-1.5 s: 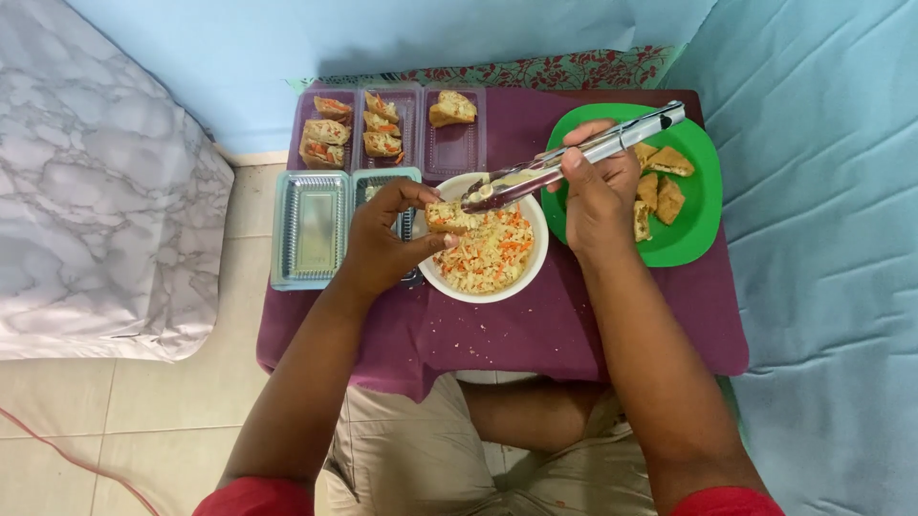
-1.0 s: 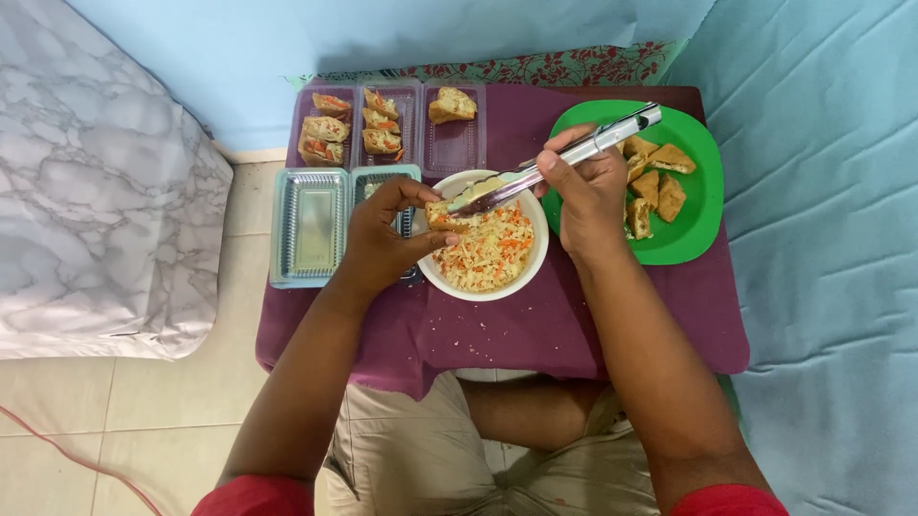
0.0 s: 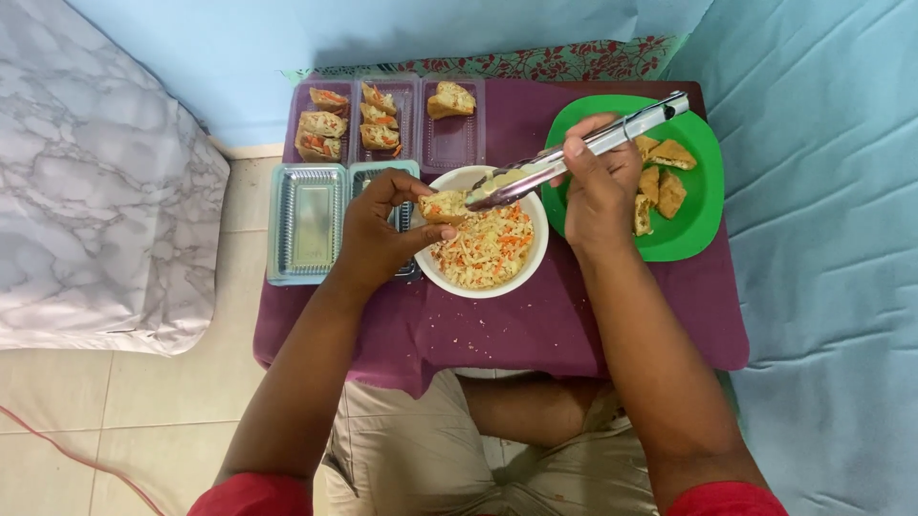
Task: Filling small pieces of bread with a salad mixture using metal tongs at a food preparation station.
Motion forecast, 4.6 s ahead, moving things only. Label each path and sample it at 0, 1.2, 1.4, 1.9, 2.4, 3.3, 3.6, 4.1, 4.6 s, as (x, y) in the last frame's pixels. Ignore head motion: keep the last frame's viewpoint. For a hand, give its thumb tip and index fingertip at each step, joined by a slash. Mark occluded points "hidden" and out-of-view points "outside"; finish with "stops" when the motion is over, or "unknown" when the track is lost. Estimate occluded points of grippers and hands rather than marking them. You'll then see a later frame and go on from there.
metal tongs: (577, 152) (546, 162) (546, 158) (545, 163) (543, 166) (545, 172) (546, 174) (547, 177) (554, 173)
right hand: (574, 139)/(577, 133) (535, 156)/(544, 146) (529, 156)/(541, 146) (529, 159)/(541, 149) (532, 160)/(542, 153) (526, 164)/(541, 159) (520, 170)/(541, 163) (511, 181)/(540, 171) (538, 158)/(557, 164)

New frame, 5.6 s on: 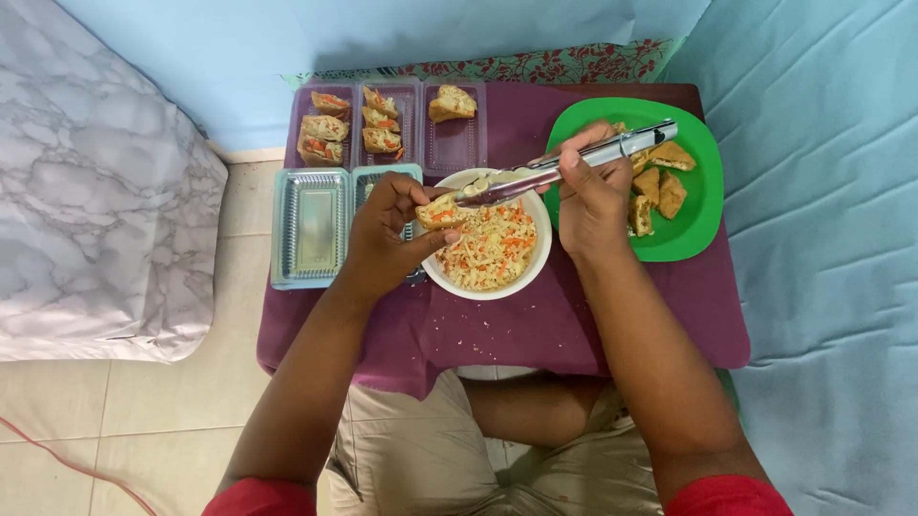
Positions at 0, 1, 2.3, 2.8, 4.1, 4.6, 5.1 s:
metal tongs: (565, 163) (548, 173) (541, 171) (544, 170) (568, 163) (549, 166) (552, 165)
right hand: (569, 150)/(575, 150) (537, 172)/(548, 162) (530, 158)/(548, 167) (527, 158)/(548, 168) (562, 135)/(575, 157) (538, 146)/(550, 164) (548, 143)/(558, 161)

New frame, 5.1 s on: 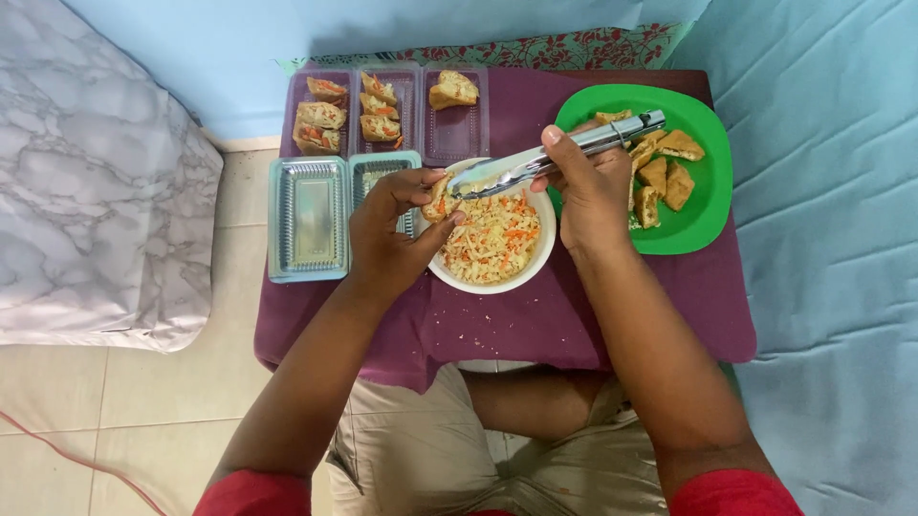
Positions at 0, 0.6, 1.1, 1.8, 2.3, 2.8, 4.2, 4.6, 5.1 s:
metal tongs: (556, 155) (552, 160) (585, 148) (568, 154) (579, 152) (568, 161) stops
left hand: (457, 215)/(423, 199) (461, 216)/(426, 199) (454, 211)/(417, 194) (458, 212)/(419, 192) (431, 205)/(425, 160) (444, 218)/(429, 160) (447, 223)/(433, 173) (455, 229)/(439, 178) (456, 229)/(441, 177)
right hand: (553, 132)/(563, 150) (539, 141)/(552, 157) (588, 119)/(595, 137) (560, 134)/(572, 140) (592, 135)/(601, 129) (573, 153)/(584, 147) (541, 170)/(565, 162) (573, 148)/(583, 149) (550, 151)/(568, 152)

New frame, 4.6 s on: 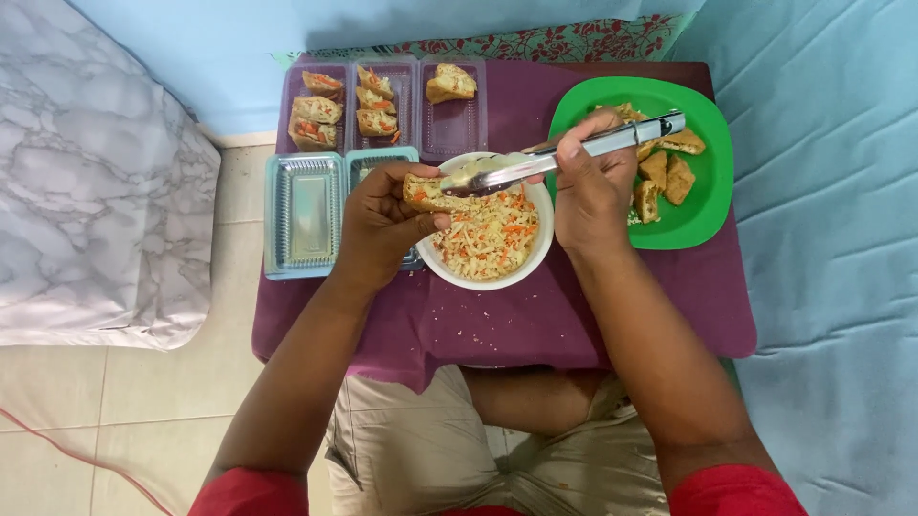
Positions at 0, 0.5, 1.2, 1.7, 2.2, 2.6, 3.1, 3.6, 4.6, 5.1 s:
metal tongs: (562, 155) (560, 157) (550, 160) (545, 151) (594, 139) (526, 218) (534, 233) (561, 308) stops
stuffed golden bread piece: (433, 193) (431, 194) (434, 198) (431, 197) (429, 183) (414, 180) (427, 220) (454, 289) (491, 450) (496, 365)
left hand: (451, 224)/(435, 173) (452, 224)/(436, 171) (454, 227)/(435, 157) (449, 228)/(433, 163) (448, 204)/(420, 154) (437, 200)/(399, 145) (447, 242)/(417, 195) (476, 319)/(429, 254) (511, 496)/(460, 399) (506, 398)/(466, 323)
right hand: (570, 140)/(581, 141) (547, 143)/(565, 144) (540, 152)/(560, 149) (532, 145)/(544, 145) (596, 122)/(607, 111) (499, 229)/(524, 170) (531, 237)/(539, 267) (551, 316)/(549, 302) (509, 487)/(520, 435) (509, 403)/(531, 352)

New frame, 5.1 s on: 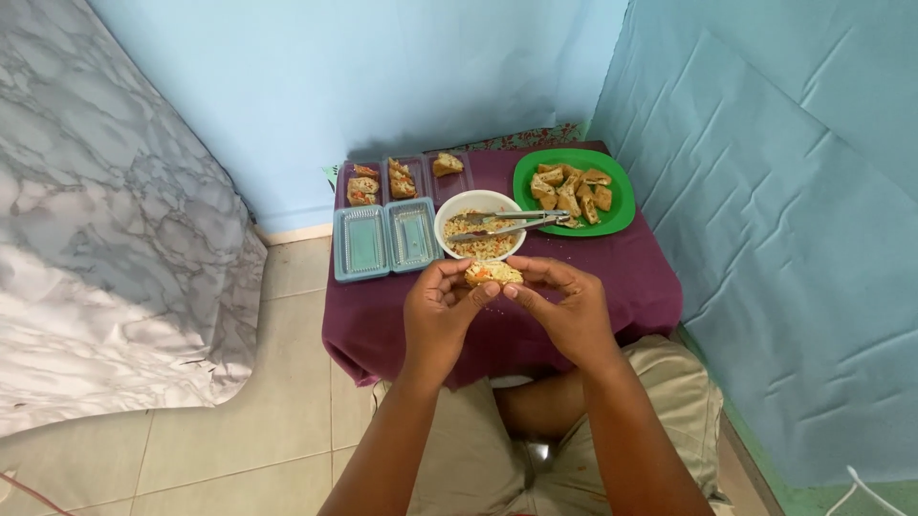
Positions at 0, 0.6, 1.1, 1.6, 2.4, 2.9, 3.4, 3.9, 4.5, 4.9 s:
stuffed golden bread piece: (492, 274) (499, 252) (499, 252) (485, 233) (482, 208) (477, 209) stops
left hand: (499, 286)/(473, 262) (497, 263)/(483, 242) (487, 268)/(475, 247) (475, 251)/(464, 233) (475, 221)/(465, 207) (472, 222)/(458, 201) (474, 225)/(453, 227) (467, 225)/(456, 225) (478, 228)/(455, 202) (477, 230)/(458, 205)
right hand: (502, 293)/(509, 262) (510, 260)/(514, 235) (515, 267)/(519, 244) (496, 244)/(502, 213) (493, 214)/(500, 194) (488, 218)/(497, 198) (483, 223)/(497, 202) stops

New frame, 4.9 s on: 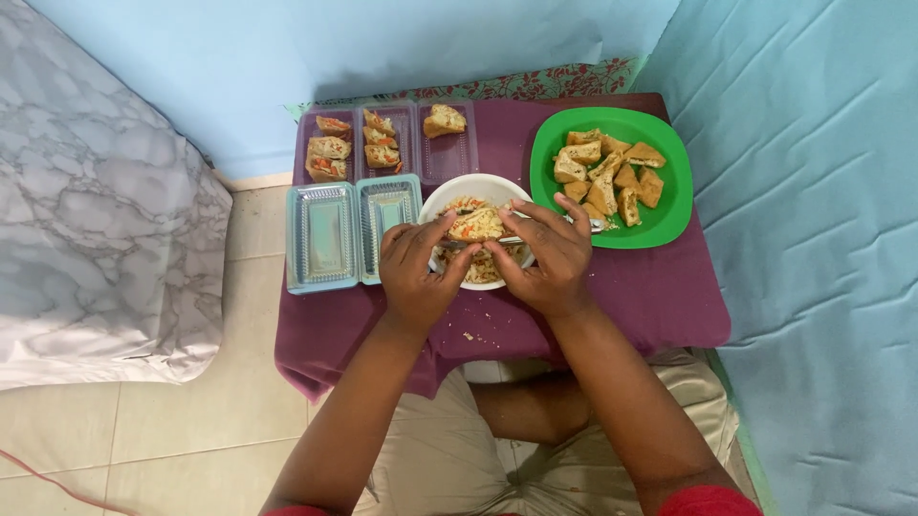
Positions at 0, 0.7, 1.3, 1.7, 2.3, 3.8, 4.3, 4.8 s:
right hand: (486, 238)/(502, 216) (487, 238)/(504, 214) (487, 239)/(501, 212) (484, 241)/(492, 214) (488, 237)/(502, 225) (488, 246)/(513, 199) (485, 248)/(507, 207) (485, 250)/(508, 208)

